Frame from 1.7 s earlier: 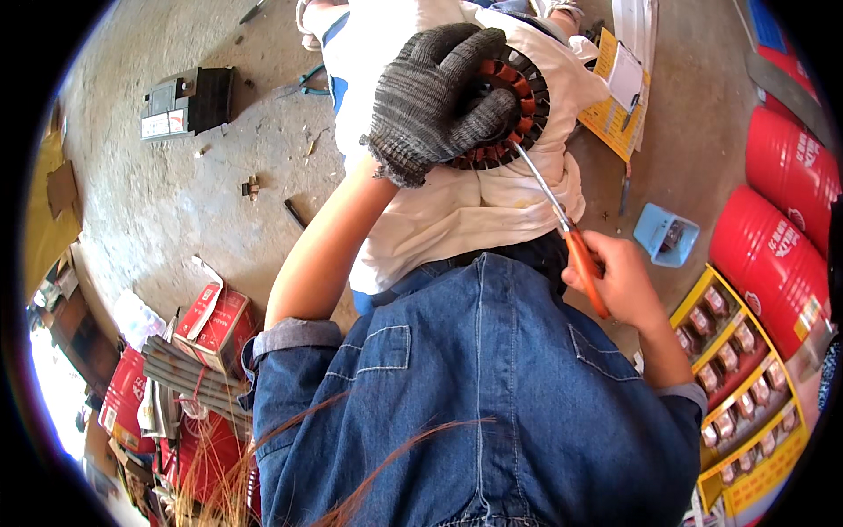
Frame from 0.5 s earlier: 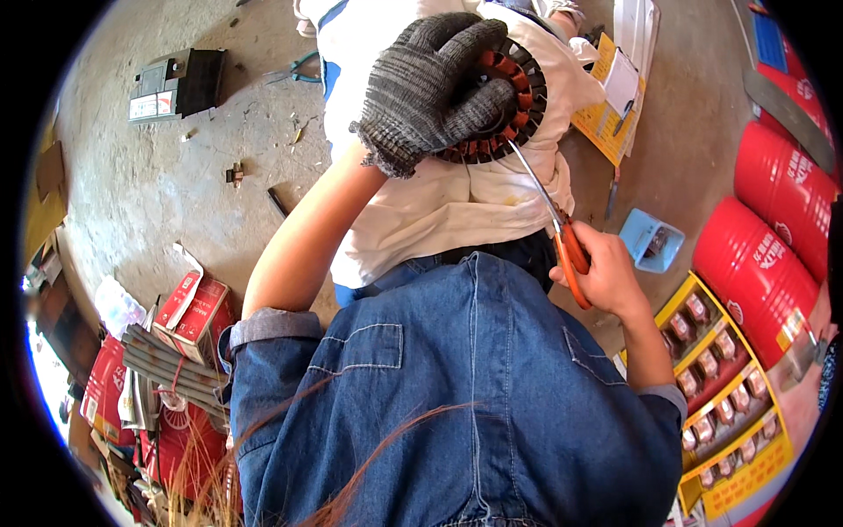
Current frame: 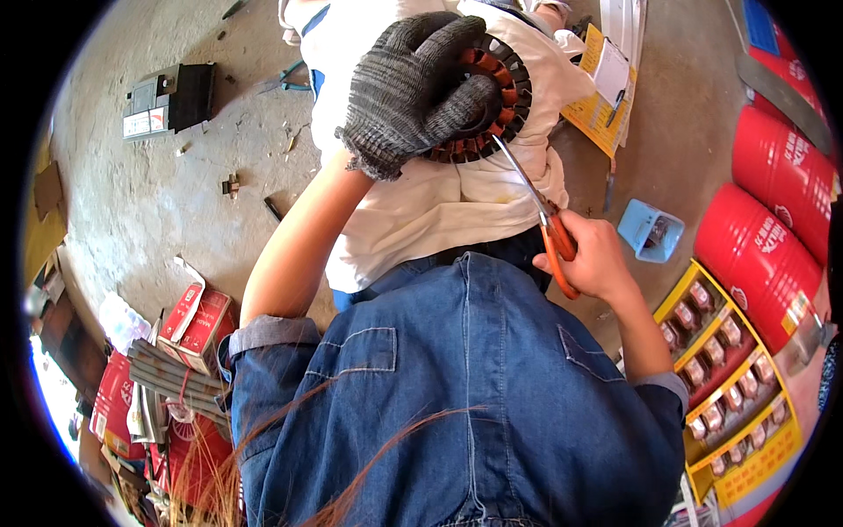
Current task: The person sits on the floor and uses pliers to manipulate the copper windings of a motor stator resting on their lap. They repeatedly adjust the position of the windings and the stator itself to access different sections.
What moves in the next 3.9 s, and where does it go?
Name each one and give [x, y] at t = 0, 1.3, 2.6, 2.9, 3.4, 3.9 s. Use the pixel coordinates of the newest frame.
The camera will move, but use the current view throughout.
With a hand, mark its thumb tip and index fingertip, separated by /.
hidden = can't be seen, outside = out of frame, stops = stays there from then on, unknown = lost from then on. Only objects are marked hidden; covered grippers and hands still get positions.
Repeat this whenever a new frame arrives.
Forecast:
orange-handled scissors: [545, 213] [545, 192] [562, 208] [554, 197] [549, 175] [552, 168]
left hand: [488, 89]/[475, 25] [485, 87]/[471, 24] [493, 80]/[486, 26] [495, 88]/[496, 30] [491, 93]/[481, 22] [494, 51]/[474, 7]
right hand: [531, 263]/[557, 232] [533, 225]/[562, 200] [545, 235]/[579, 230] [538, 224]/[568, 207] [536, 202]/[563, 183] [540, 186]/[563, 175]

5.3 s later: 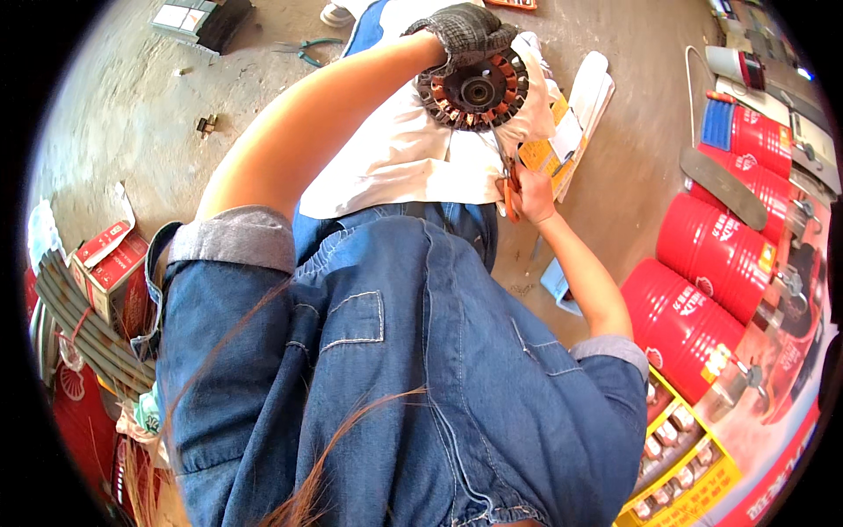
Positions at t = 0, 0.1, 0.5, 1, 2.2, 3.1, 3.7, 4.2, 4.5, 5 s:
motor stator with copper windings: [474, 87] [473, 87] [470, 82] [464, 96] [476, 102] [474, 100] [473, 100] [473, 100] [470, 104] [465, 94]
orange-handled scissors: [507, 171] [506, 172] [503, 169] [510, 193] [511, 212] [507, 209] [506, 212] [504, 208] [511, 213] [507, 207]
left hand: [513, 36]/[484, 42] [512, 34]/[483, 41] [512, 34]/[481, 39] [507, 44]/[478, 46] [514, 42]/[492, 44] [513, 40]/[489, 42] [510, 39]/[485, 42] [509, 39]/[483, 42] [497, 31]/[467, 35] [474, 10]/[440, 20]
right hand: [498, 180]/[510, 176] [498, 182]/[511, 180] [492, 178]/[508, 176] [498, 207]/[516, 195] [491, 230]/[514, 221] [490, 231]/[513, 223] [487, 233]/[511, 227] [486, 223]/[510, 224] [495, 228]/[518, 237] [486, 229]/[512, 224]

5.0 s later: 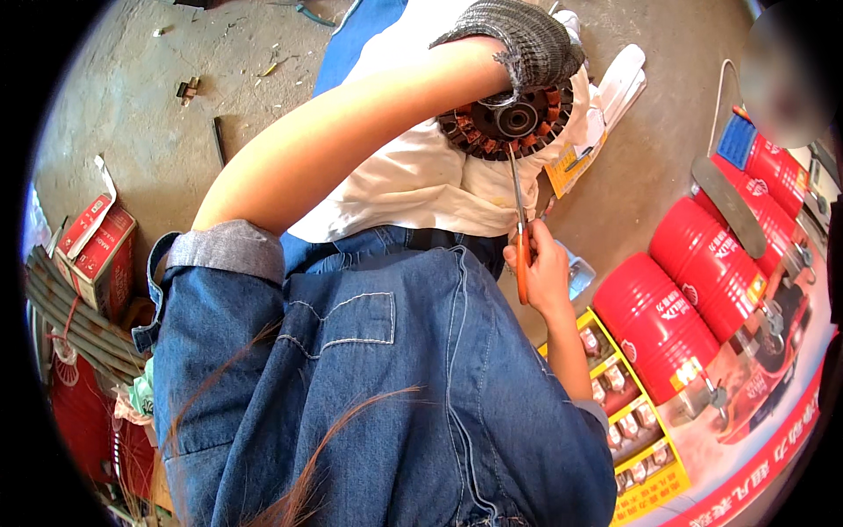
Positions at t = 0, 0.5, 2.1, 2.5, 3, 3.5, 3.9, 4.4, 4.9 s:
motor stator with copper windings: [508, 113] [501, 114] [485, 106] [491, 91] [493, 66] [448, 59] [443, 63] [527, 127] [545, 130]
orange-handled scissors: [522, 224] [521, 208] [533, 204] [528, 222] [463, 218] [395, 184] [437, 214] [432, 209] [432, 209]
left hand: [546, 8]/[494, 7] [557, 53]/[519, 50] [549, 41]/[504, 47] [554, 21]/[519, 31] outside [466, 101]/[539, 31] [483, 111]/[530, 32] [530, 155]/[576, 85] outside
right hand: [497, 247]/[523, 241] [498, 220]/[531, 219] [497, 202]/[532, 194] [497, 229]/[530, 221] [456, 231]/[483, 213] [398, 211]/[417, 186] [444, 230]/[464, 209] [513, 185]/[580, 145] [558, 182]/[596, 132]

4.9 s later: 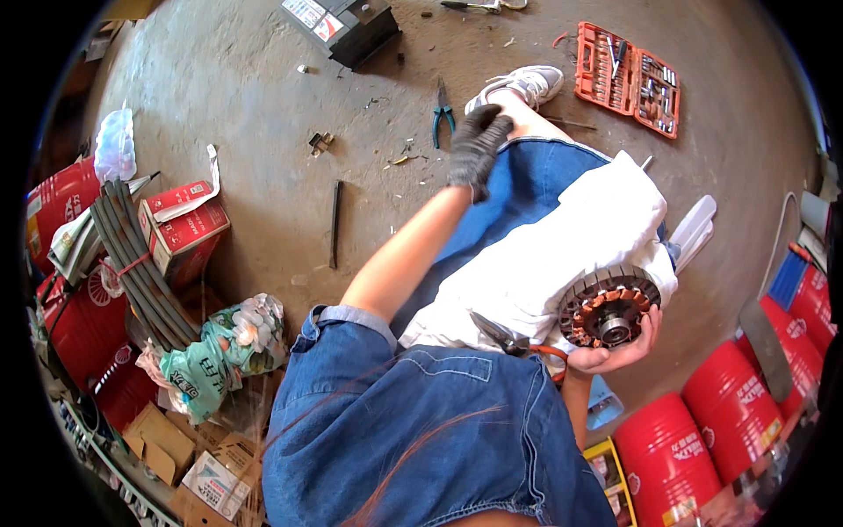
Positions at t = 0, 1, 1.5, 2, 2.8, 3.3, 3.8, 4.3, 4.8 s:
motor stator with copper windings: [610, 310] [607, 307] [596, 300] [593, 293] [613, 286] [609, 290] [607, 291] stops
teal-handled long-nose pliers: [443, 112] [436, 109] [599, 404] [577, 380] [583, 380] [594, 373] [587, 368] [587, 369] [579, 372]
left hand: [508, 123]/[500, 114] [429, 143]/[434, 149] [544, 418]/[566, 399] [580, 294]/[647, 281] [606, 293]/[651, 268] [602, 296]/[650, 271] [599, 294]/[647, 273] [599, 296]/[646, 276] [592, 299]/[645, 281]
right hand: [606, 353]/[647, 313] [606, 353]/[635, 341] [570, 409]/[559, 378] [547, 389]/[547, 380] [561, 415]/[547, 398] [585, 396]/[571, 398] [587, 385]/[569, 366] [574, 380]/[557, 375] [568, 386]/[543, 382]

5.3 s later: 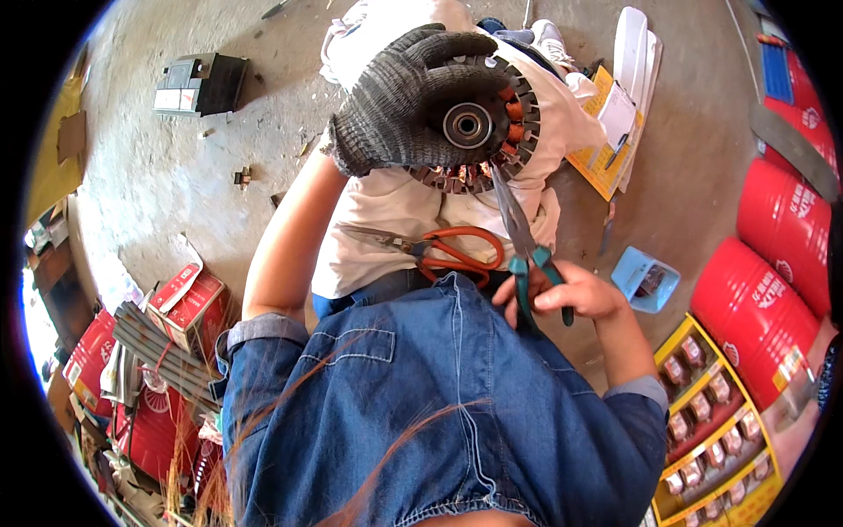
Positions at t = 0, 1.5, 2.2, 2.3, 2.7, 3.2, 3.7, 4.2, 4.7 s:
motor stator with copper windings: [470, 125] [476, 115] [476, 108] [477, 112] [474, 114] [467, 120] [458, 122] stops
teal-handled long-nose pliers: [528, 256] [534, 227] [549, 219] [538, 229] [530, 249] [512, 245] [494, 243] [492, 235] [498, 227]
left hand: [469, 140]/[502, 76] [491, 134]/[501, 68] [492, 127]/[501, 62] [494, 128]/[502, 61] [489, 134]/[503, 69] [476, 140]/[498, 75] [436, 153]/[433, 79] [485, 260]/[486, 248] [490, 245]/[486, 252]
right hand: [538, 308]/[498, 292] [516, 266]/[552, 225] [539, 253]/[569, 226] [522, 264]/[554, 232] [525, 255]/[527, 265] [521, 250]/[511, 248] [504, 253]/[503, 243] [500, 243]/[502, 235] [536, 241]/[494, 238]

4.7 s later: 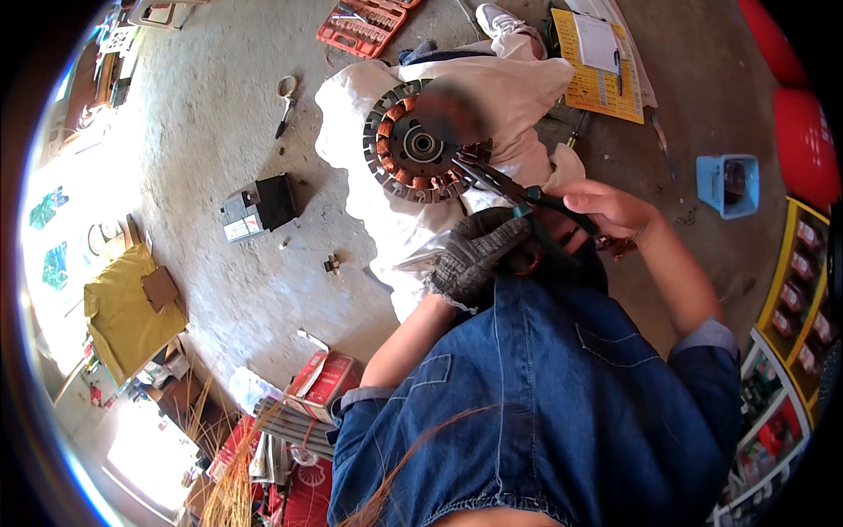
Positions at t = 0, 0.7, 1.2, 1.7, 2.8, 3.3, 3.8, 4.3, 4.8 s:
motor stator with copper windings: [425, 141] [434, 141] [436, 141] [437, 142] [458, 128] [459, 131] stops
teal-handled long-nose pliers: [526, 203] [515, 215] [521, 217] [519, 218] [560, 202] [562, 184] [552, 194] [541, 204] [545, 215]
left hand: [522, 222]/[529, 230] [432, 125]/[415, 87] [417, 110]/[415, 83] [421, 110]/[423, 85] [450, 106]/[441, 78] [456, 107]/[442, 79] [455, 109]/[439, 81] stops
right hand: [563, 197]/[533, 215] [544, 196]/[512, 269] [531, 213]/[527, 264] [523, 228]/[521, 258] [572, 236]/[563, 235] [570, 205]/[571, 217] [561, 203]/[552, 221] [558, 204]/[549, 248] [557, 236]/[539, 252]

